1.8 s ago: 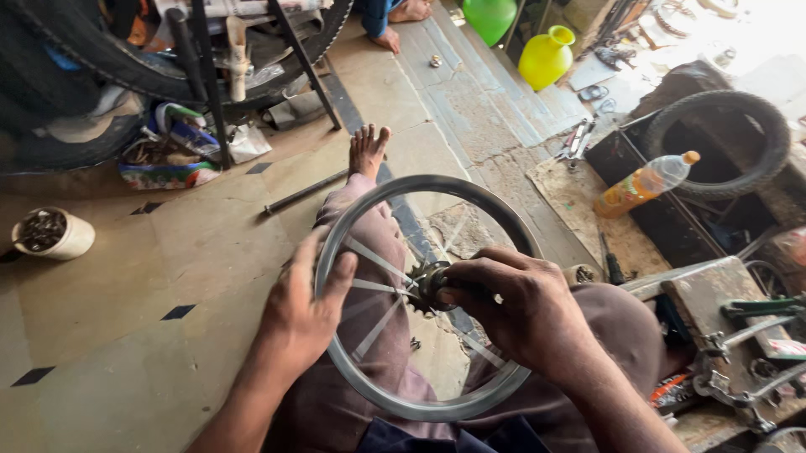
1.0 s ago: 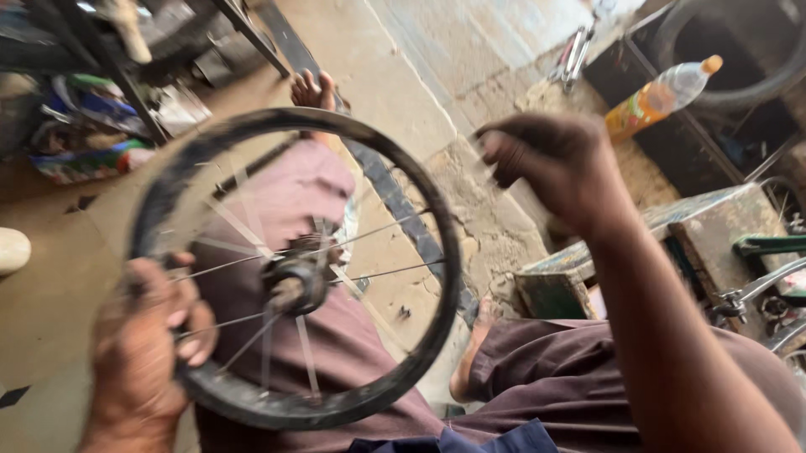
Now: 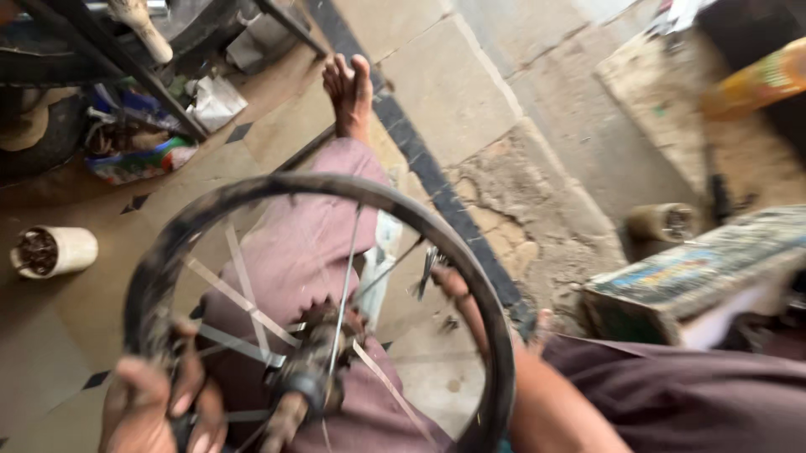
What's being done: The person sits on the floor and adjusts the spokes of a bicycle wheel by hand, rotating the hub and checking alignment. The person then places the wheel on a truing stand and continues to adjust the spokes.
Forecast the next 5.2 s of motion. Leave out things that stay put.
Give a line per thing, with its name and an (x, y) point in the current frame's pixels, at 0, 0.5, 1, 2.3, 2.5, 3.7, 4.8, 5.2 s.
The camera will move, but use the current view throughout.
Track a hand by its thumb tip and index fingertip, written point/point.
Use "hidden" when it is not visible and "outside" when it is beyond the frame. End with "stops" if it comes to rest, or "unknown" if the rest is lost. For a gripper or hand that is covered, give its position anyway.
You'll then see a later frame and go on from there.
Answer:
small spoked bicycle wheel: (317, 352) (516, 408) outside outside stops
bundle of steel spokes: (428, 269) outside outside outside outside (338, 371) (297, 353) (297, 359)
single steel spoke: hidden hidden hidden hidden hidden (788, 434) outside outside
left hand: (134, 367)/(186, 330) (362, 386)/(383, 365) outside/(400, 402) outside/(526, 419) outside/(522, 412) (335, 400)/(340, 353) (314, 361)/(300, 358) (317, 369)/(289, 351)
right hand: (426, 280)/(432, 273) outside outside/(752, 406) outside outside outside outside outside

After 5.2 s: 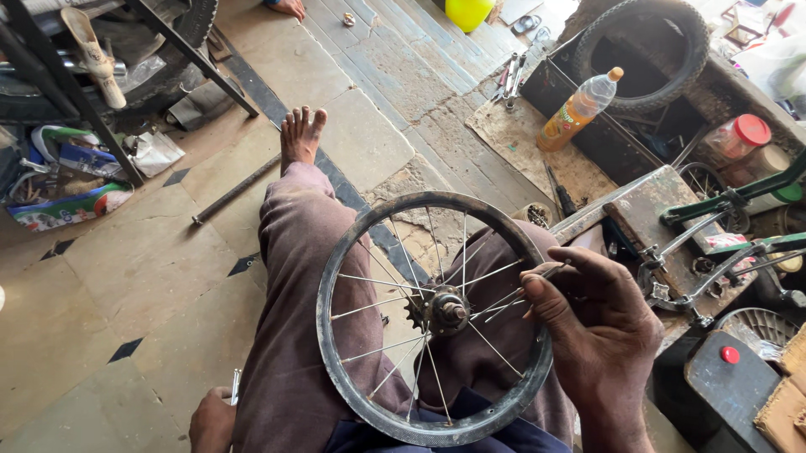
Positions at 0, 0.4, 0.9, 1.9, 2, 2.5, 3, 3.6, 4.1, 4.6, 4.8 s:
single steel spoke: (513, 296) (509, 295) (483, 279) (557, 331) (580, 337) (486, 336) (465, 345) hidden hidden hidden hidden
left hand: (257, 392)/(226, 384) (204, 316)/(178, 308) (227, 267)/(200, 243) (422, 320)/(404, 270) (433, 318)/(412, 265) (445, 356)/(442, 262) (443, 342)/(440, 280) (441, 337)/(421, 275) (411, 311)/(410, 273) (403, 314)/(406, 275) (408, 318)/(405, 274)
right hand: (536, 282)/(559, 252) (535, 279)/(559, 247) (494, 288)/(502, 255) (566, 312)/(556, 284) (584, 320)/(568, 285) (502, 326)/(499, 309) (463, 368)/(465, 348) (455, 352)/(456, 335) (451, 348)/(462, 340) (449, 350)/(453, 337) (447, 348)/(451, 338)

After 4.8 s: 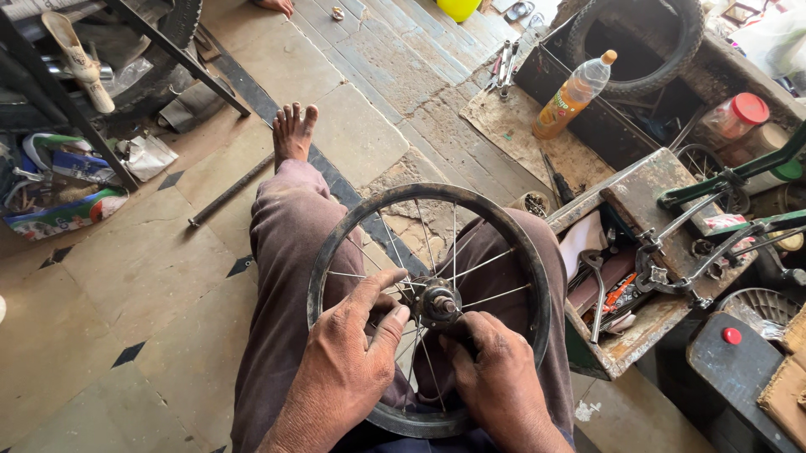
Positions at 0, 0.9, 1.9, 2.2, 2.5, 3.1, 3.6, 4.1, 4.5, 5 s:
single steel spoke: hidden hidden hidden hidden hidden (478, 308) (488, 355) (461, 353) (461, 337) (474, 355)
left hand: (403, 311)/(399, 268) (405, 312)/(397, 270) (456, 329)/(467, 298) (445, 316)/(459, 298) (461, 302)/(468, 262) (423, 322)/(420, 309) (469, 375)/(443, 341) (466, 379)/(444, 325) (480, 377)/(470, 359) (480, 382)/(470, 368)
right hand: (445, 340)/(449, 330) (442, 335)/(447, 330) (464, 339)/(473, 312) (456, 326)/(458, 312) (451, 329)/(454, 312) (493, 323)/(487, 307) (527, 371)/(525, 352) (463, 329)/(460, 318) (459, 346)/(464, 341) (544, 292)/(553, 265)

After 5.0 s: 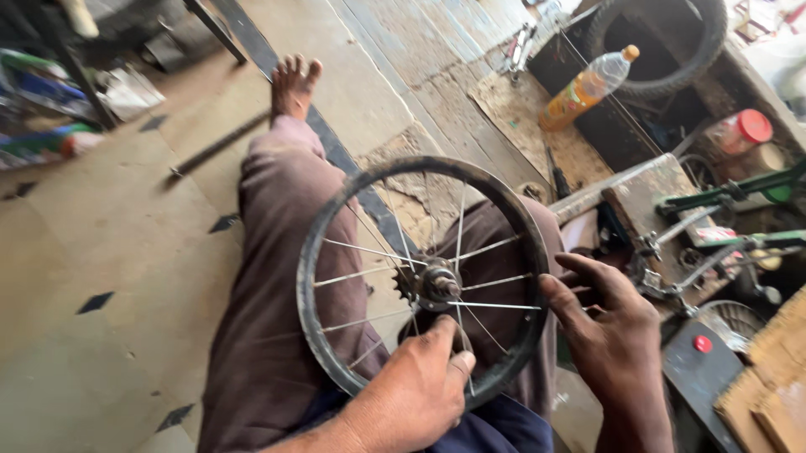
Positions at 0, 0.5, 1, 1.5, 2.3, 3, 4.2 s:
small spoked bicycle wheel: (428, 284) (427, 278) (425, 278) (387, 274) (189, 278) (216, 302) (237, 234)
left hand: (466, 367)/(456, 352) (469, 350)/(459, 340) (466, 355)/(449, 361) (459, 368)/(457, 344) (318, 292)/(328, 284) (355, 325)/(354, 307) (353, 249)/(353, 239)
right hand: (543, 284)/(555, 258) (531, 281)/(543, 256) (534, 278)/(540, 255) (520, 245)/(518, 230) (439, 223)/(444, 227) (398, 206)/(399, 203) (440, 266)/(424, 261)

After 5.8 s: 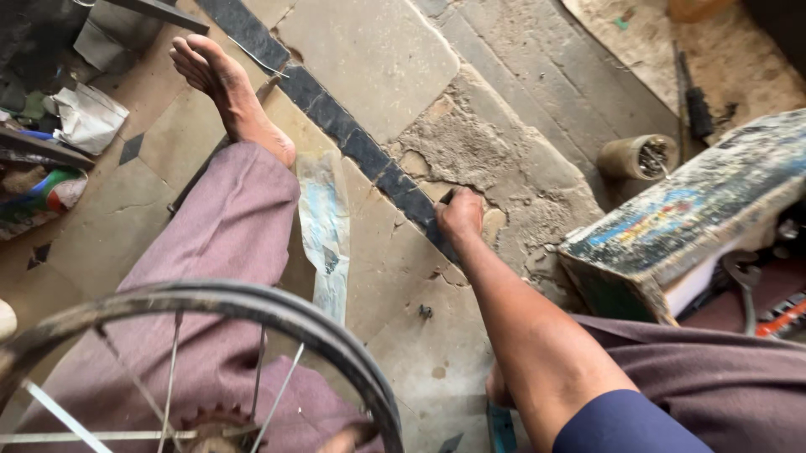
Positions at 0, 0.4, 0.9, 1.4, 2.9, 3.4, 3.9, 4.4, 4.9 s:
small spoked bicycle wheel: (195, 434) (225, 431) outside outside outside (443, 401) (481, 357) (480, 367) (479, 372)
small metal spoke nipple: hidden hidden (584, 355) (521, 398) hidden hidden hidden hidden hidden
left hand: (364, 434)/(359, 401) (406, 451)/(396, 392) outside/(395, 393) (419, 446)/(401, 382) outside outside outside outside outside
right hand: (434, 195)/(437, 189) (530, 138)/(532, 112) (588, 364)/(590, 332) (529, 415)/(534, 382) outside outside outside/(662, 430) outside/(686, 424) outside/(692, 431)

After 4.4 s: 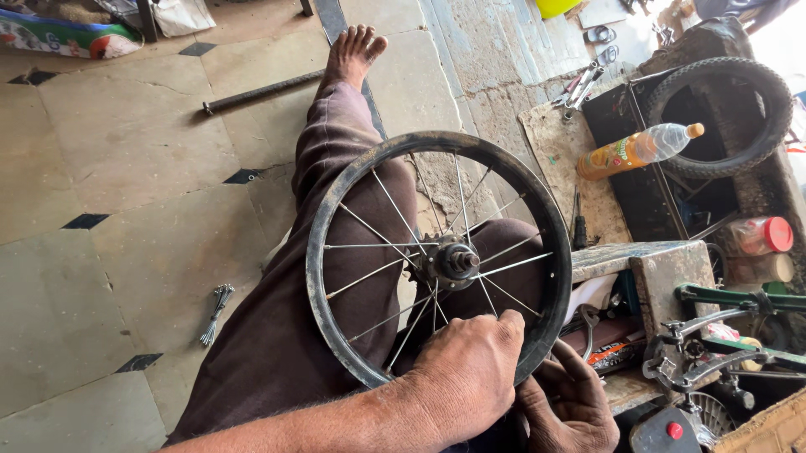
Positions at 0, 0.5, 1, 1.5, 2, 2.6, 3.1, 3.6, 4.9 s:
small spoked bicycle wheel: (442, 264) (444, 261) (439, 261) (436, 259) (432, 259) (432, 258) (431, 258) (424, 260) (369, 249)
left hand: (510, 365)/(499, 345) (510, 361)/(502, 344) (503, 362)/(501, 344) (498, 360)/(496, 347) (495, 360)/(492, 347) (495, 355)/(490, 350) (494, 353)/(490, 348) (495, 348)/(486, 346) (459, 339)/(454, 331)
right hand: (521, 373)/(551, 341) (522, 370)/(554, 339) (515, 369)/(528, 355) (513, 366)/(527, 350) (506, 366)/(519, 352) (506, 363)/(519, 348) (505, 362)/(517, 346) (500, 361)/(511, 347) (463, 371)/(484, 347)

